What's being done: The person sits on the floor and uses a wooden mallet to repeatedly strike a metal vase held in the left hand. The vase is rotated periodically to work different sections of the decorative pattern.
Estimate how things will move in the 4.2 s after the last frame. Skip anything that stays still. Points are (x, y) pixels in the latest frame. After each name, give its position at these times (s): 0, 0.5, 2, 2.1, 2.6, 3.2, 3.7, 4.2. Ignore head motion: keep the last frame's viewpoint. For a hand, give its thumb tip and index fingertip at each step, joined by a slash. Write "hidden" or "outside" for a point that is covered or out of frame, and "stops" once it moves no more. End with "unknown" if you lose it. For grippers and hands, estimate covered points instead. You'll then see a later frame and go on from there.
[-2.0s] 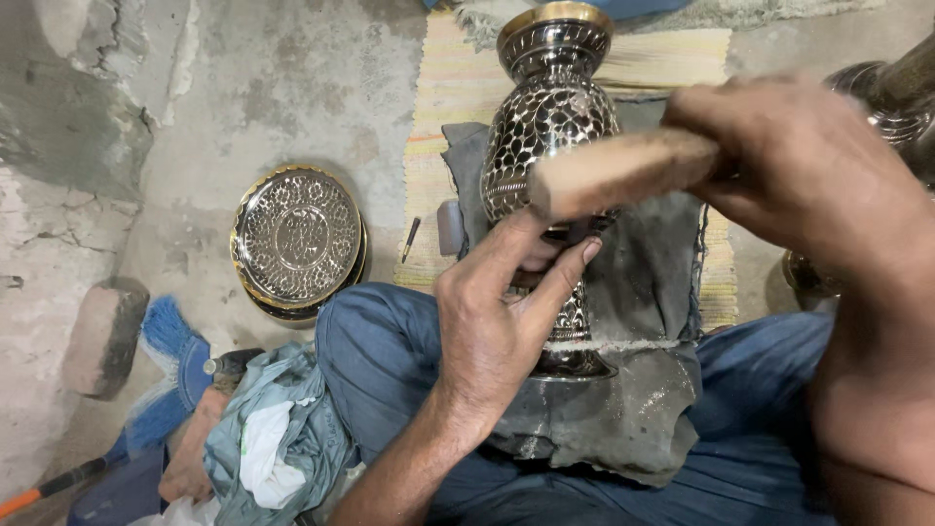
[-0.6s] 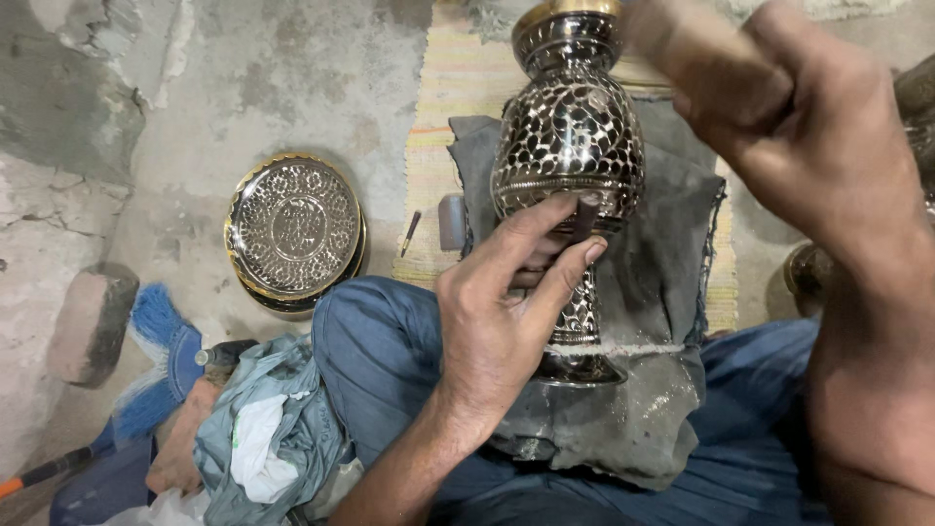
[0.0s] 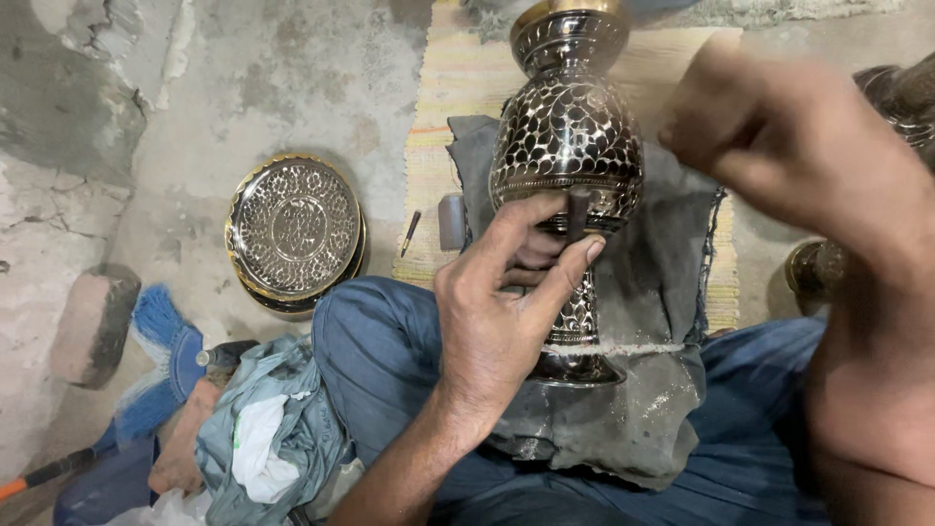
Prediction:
wooden mallet stick: (679, 95) (674, 148) (664, 179) (678, 144) (762, 96) (667, 185) (690, 142) (731, 122)
small steel chisel: (577, 215) (591, 240) (603, 237) (601, 232) (596, 234) (590, 241) (597, 231) (581, 230)
left hand: (591, 247)/(562, 204) (601, 272)/(574, 224) (609, 268)/(592, 211) (607, 269)/(589, 212) (598, 269)/(584, 210) (597, 267)/(583, 212) (596, 264)/(585, 207) (589, 263)/(568, 205)
right hand: (681, 152)/(683, 126) (682, 182)/(686, 116) (689, 219)/(681, 160) (688, 191)/(700, 131) (683, 182)/(695, 180) (713, 222)/(712, 169) (689, 205)/(694, 163) (697, 185)/(724, 159)

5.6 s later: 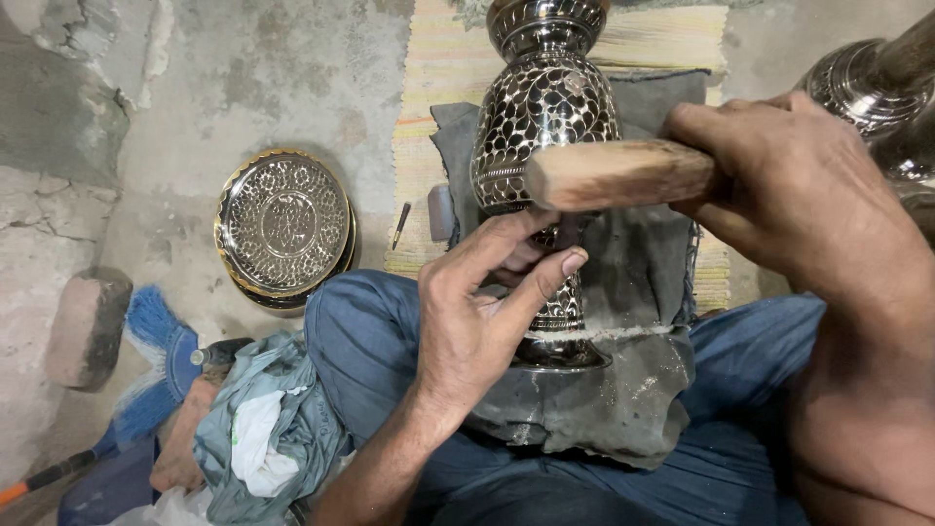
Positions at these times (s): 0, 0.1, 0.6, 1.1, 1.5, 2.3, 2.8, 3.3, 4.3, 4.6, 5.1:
wooden mallet stick: (631, 174) (662, 135) (706, 103) (733, 93) (673, 119) (618, 181) (630, 170) (647, 168) (777, 90) (679, 128) (608, 190)
small steel chisel: (570, 231) (568, 228) (569, 229) (573, 228) (575, 227) (569, 238) (565, 230) (580, 224) (550, 236) (550, 237) (552, 247)
left hand: (572, 264)/(554, 211) (570, 266)/(552, 211) (572, 267)/(554, 211) (574, 265)/(555, 216) (572, 265)/(557, 209) (571, 266)/(559, 210) (567, 260)/(551, 207) (579, 261)/(563, 205) (555, 275)/(537, 221) stops
right hand: (699, 200)/(697, 151) (674, 188)/(662, 143) (642, 167)/(666, 138) (670, 183)/(691, 175) (655, 178)/(683, 170) (659, 194)/(665, 155) (702, 192)/(693, 139) (695, 202)/(697, 153) (665, 149)/(688, 125) (674, 190)/(670, 168) (661, 204)/(670, 163)

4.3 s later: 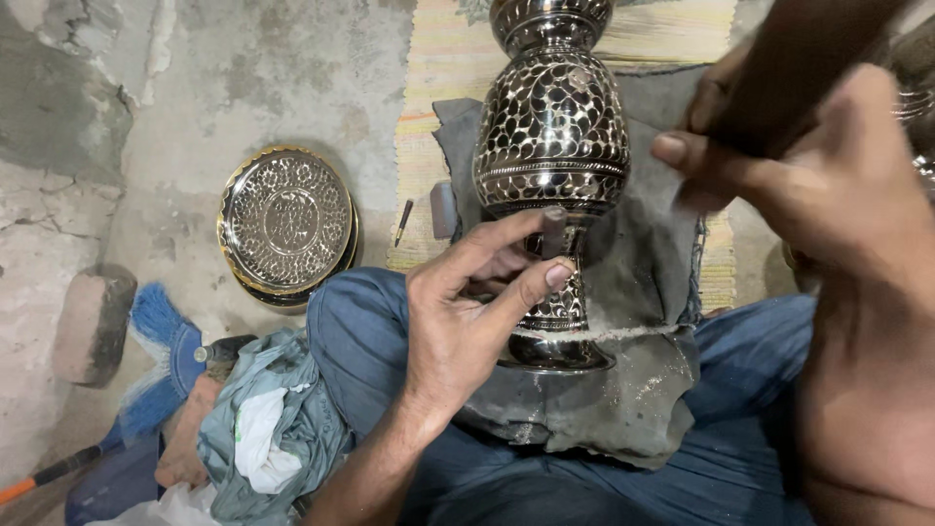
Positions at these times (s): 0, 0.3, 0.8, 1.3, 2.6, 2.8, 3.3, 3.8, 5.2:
wooden mallet stick: (789, 85) (687, 124) (613, 188) (611, 184) (649, 144) (681, 124) (638, 174) (621, 186) (751, 111)
left hand: (559, 275)/(541, 220) (561, 278)/(543, 222) (560, 279)/(543, 226) (560, 280)/(543, 237) (548, 279)/(539, 227) (546, 266)/(531, 211) (564, 269)/(551, 218) (546, 279)/(544, 229) (533, 287)/(537, 232)
right hand: (672, 146)/(695, 121) (681, 188)/(676, 166) (667, 202)/(676, 160) (677, 205)/(684, 151) (667, 198)/(667, 168) (666, 168)/(688, 100) (694, 187)/(687, 136) (671, 204)/(669, 152) (664, 170)/(688, 148)

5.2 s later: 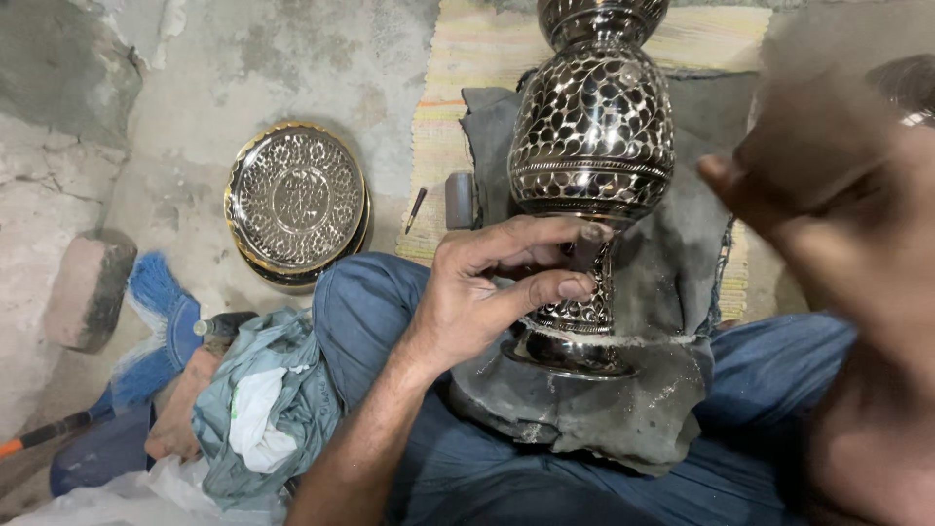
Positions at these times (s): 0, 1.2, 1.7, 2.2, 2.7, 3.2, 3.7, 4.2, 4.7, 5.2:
wooden mallet stick: (818, 124) (799, 108) (843, 123) (725, 175) (683, 87) (700, 94) (704, 102) (689, 254) (732, 110) (706, 116)
small steel chisel: (586, 251) (583, 253) (577, 241) (593, 256) (500, 135) (479, 123) (498, 127) (582, 298) (560, 240) (605, 192)
left hand: (571, 288)/(579, 232) (567, 288)/(579, 241) (568, 274)/(572, 221) (583, 288)/(583, 226) (492, 143)/(494, 132) (483, 147)/(480, 126) (495, 150)/(490, 130) (588, 305)/(572, 276) (560, 268)/(547, 227) (606, 236)/(595, 176)
right hand: (717, 178)/(743, 157) (712, 219)/(734, 202) (740, 153)/(760, 152) (710, 218)/(717, 161) (635, 189)/(711, 49) (671, 192)/(685, 95) (656, 187)/(662, 107) (707, 327)/(658, 242) (704, 212)/(715, 114) (739, 159)/(758, 90)

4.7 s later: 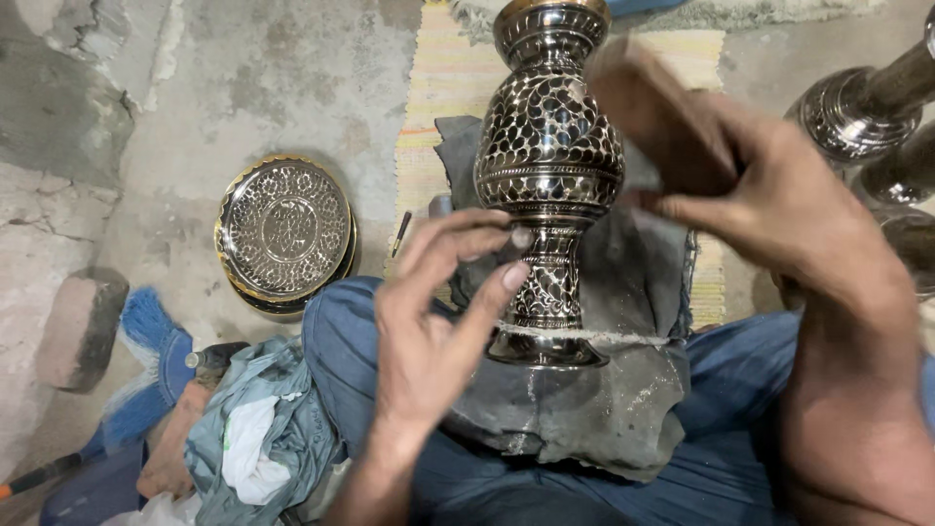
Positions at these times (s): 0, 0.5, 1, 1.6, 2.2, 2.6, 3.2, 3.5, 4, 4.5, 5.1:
wooden mallet stick: (669, 124) (645, 130) (653, 157) (669, 139) (642, 126) (665, 126) (711, 103) (625, 167) (625, 163) (656, 151) (696, 98)
small steel chisel: (516, 248) (557, 203) (570, 212) (557, 208) (571, 215) (569, 207) (571, 207) (569, 213) (567, 212) (566, 208) (560, 217)
left hand: (516, 274)/(503, 237) (560, 243)/(548, 189) (562, 248)/(559, 194) (557, 251)/(548, 197) (569, 255)/(557, 197) (570, 248)/(556, 194) (571, 245)/(560, 188) (568, 244)/(556, 193) (568, 244)/(559, 189) (562, 251)/(553, 197) (566, 256)/(553, 198)
right hand: (654, 217)/(655, 128) (679, 168)/(686, 105) (673, 179)/(689, 137) (659, 194)/(664, 181) (682, 180)/(696, 106) (690, 142)/(721, 104) (659, 162)/(681, 150) (666, 185)/(677, 147) (667, 179)/(682, 144) (670, 191)/(669, 131) (666, 169)/(679, 123)

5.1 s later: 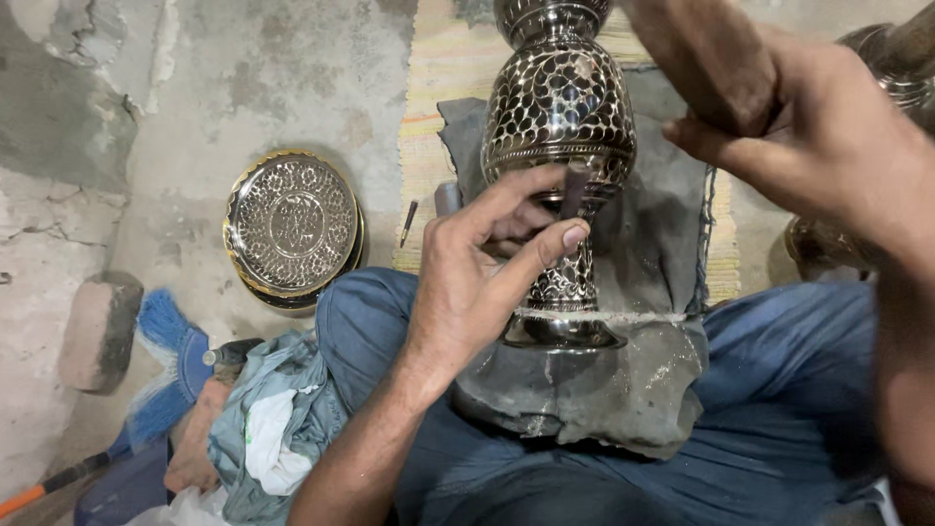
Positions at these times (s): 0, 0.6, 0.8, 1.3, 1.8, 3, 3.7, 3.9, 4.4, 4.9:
wooden mallet stick: (710, 61) (646, 144) (641, 145) (767, 85) (727, 58) (730, 81) (786, 68) (671, 123) (677, 130) (650, 74)
small steel chisel: (571, 194) (541, 219) (568, 227) (565, 215) (562, 208) (569, 205) (557, 217) (560, 219) (562, 225) (421, 53)
left hand: (579, 233)/(563, 175) (559, 243)/(533, 195) (574, 257)/(545, 213) (575, 252)/(549, 197) (576, 243)/(549, 188) (581, 244)/(552, 185) (574, 248)/(544, 197) (574, 253)/(545, 202) (571, 245)/(543, 204) (433, 71)/(422, 45)
right hand: (679, 139)/(692, 90) (734, 155)/(747, 101) (693, 161)/(685, 87) (697, 106)/(726, 98) (714, 152)/(735, 140) (693, 162)/(704, 158) (733, 108)/(758, 110) (715, 137)/(720, 97) (711, 168)/(699, 98) (625, 137)/(615, 93)

